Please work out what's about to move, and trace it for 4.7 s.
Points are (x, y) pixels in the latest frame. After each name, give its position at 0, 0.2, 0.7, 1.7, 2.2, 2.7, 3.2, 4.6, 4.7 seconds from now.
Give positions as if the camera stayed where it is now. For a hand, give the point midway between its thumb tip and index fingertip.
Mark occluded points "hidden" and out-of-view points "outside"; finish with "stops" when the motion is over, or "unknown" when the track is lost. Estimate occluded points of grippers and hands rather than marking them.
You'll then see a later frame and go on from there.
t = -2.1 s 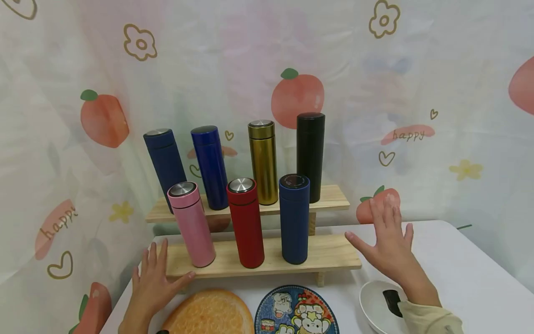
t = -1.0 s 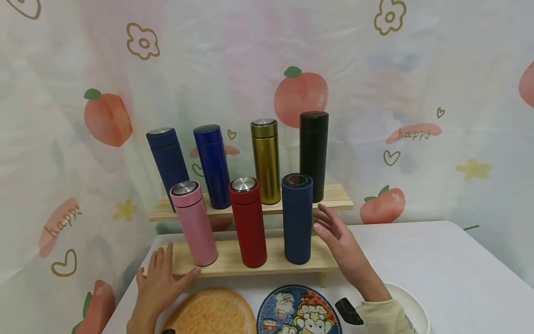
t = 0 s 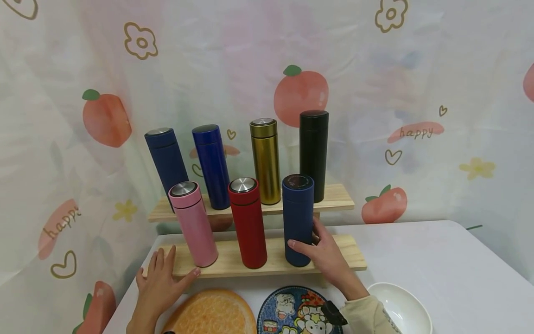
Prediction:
navy thermos with dark top: (298, 222) (303, 221) (334, 204) (399, 200) (393, 212) (383, 214) (376, 218) (369, 209) (366, 207)
right hand: (307, 225) (311, 223) (338, 208) (398, 205) (396, 213) (391, 215) (382, 218) (385, 201) (391, 194)

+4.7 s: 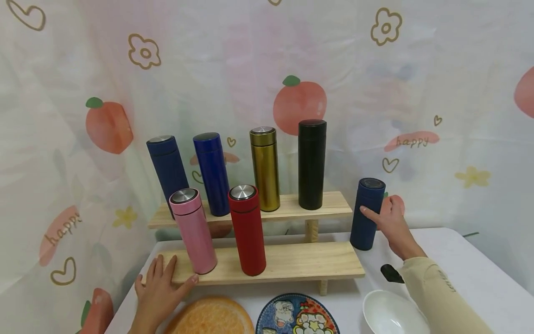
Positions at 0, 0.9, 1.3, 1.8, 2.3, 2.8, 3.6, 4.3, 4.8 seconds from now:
red thermos: (249, 232) (249, 232) (249, 232) (249, 232) (249, 231) (249, 232) (263, 229) (301, 211) (334, 218)
right hand: (388, 201) (384, 175) (324, 187) (274, 208) (262, 220) (258, 231) (273, 227) (309, 215) (342, 220)

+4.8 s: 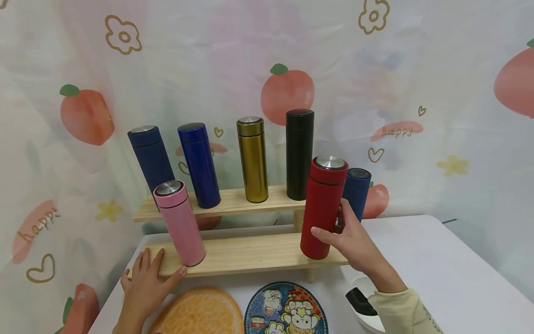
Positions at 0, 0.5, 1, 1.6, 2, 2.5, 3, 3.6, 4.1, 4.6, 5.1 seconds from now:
red thermos: (322, 209) (358, 211) (382, 214) (401, 213) (399, 210) (388, 207) (384, 205) (381, 204) stops
right hand: (329, 211) (362, 209) (387, 216) (409, 212) (409, 210) (399, 209) (393, 208) (387, 211) (410, 173) (400, 150) (354, 148)

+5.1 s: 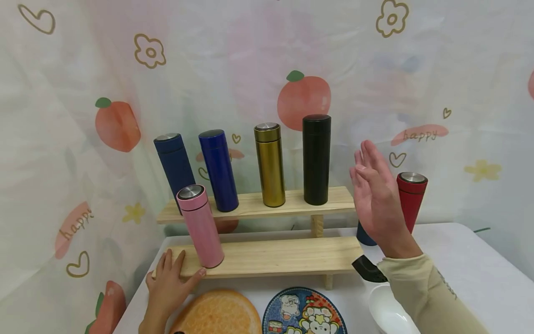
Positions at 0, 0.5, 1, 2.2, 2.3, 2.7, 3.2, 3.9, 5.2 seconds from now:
pink thermos: (202, 227) (202, 227) (202, 227) (201, 227) (200, 227) (204, 228) (223, 229) (252, 225) (336, 216)
right hand: (372, 152) (317, 162) (264, 188) (212, 231) (210, 232) (213, 233) (232, 234) (258, 231) (341, 222)

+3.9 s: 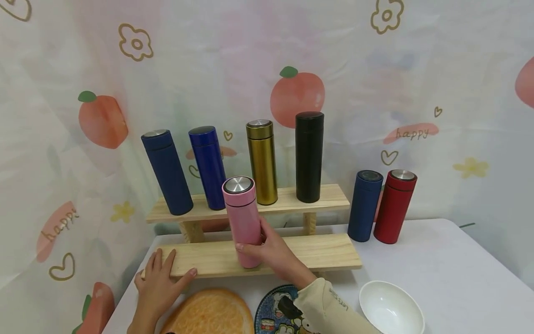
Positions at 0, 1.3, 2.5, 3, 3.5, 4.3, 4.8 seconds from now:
pink thermos: (244, 224) (329, 215) (405, 221) (435, 221) (442, 219) (429, 208) (423, 204)
right hand: (251, 230) (334, 221) (403, 225) (428, 224) (440, 222) (428, 212) (421, 207)

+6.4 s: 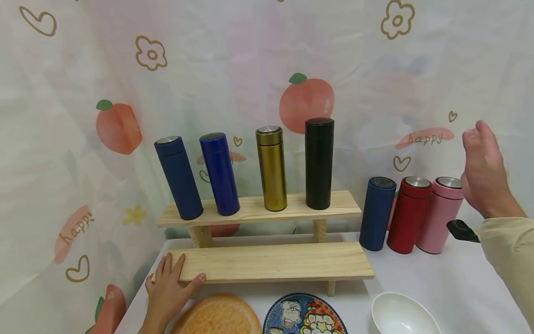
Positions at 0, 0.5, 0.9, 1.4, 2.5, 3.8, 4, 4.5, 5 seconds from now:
black thermos: (319, 164) (319, 164) (319, 164) (319, 164) (332, 170) (391, 195) (391, 204) (395, 225) (393, 236)
right hand: (477, 129) (418, 116) (356, 122) (327, 147) (339, 177) (393, 203) (394, 211) (395, 228) (397, 236)

